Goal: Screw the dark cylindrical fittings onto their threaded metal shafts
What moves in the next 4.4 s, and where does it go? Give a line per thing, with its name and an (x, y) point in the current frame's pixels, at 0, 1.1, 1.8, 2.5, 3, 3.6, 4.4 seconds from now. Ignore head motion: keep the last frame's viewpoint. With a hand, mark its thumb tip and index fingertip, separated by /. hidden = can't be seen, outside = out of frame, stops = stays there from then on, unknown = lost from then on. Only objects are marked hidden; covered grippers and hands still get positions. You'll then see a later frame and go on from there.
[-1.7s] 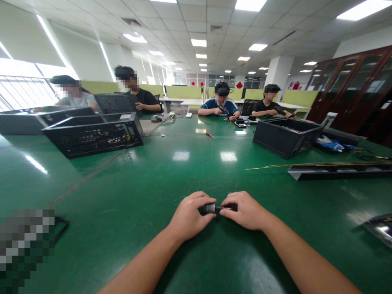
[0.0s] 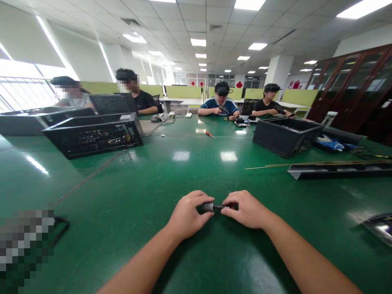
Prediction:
metal shaft with grey cylindrical body: (208, 207) (207, 207) (206, 205) (205, 205) (205, 204) (204, 203) (202, 200)

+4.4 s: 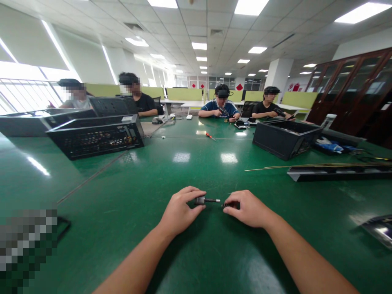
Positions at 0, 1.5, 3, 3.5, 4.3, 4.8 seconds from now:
metal shaft with grey cylindrical body: (201, 200) (73, 255) hidden hidden (213, 206) (211, 210)
left hand: (202, 205)/(207, 195) (189, 222)/(192, 197) unknown
right hand: (224, 210)/(223, 209) (226, 216)/(222, 211) (228, 219)/(217, 207) (227, 219)/(217, 208) (218, 217)/(221, 213) (218, 214)/(220, 218)

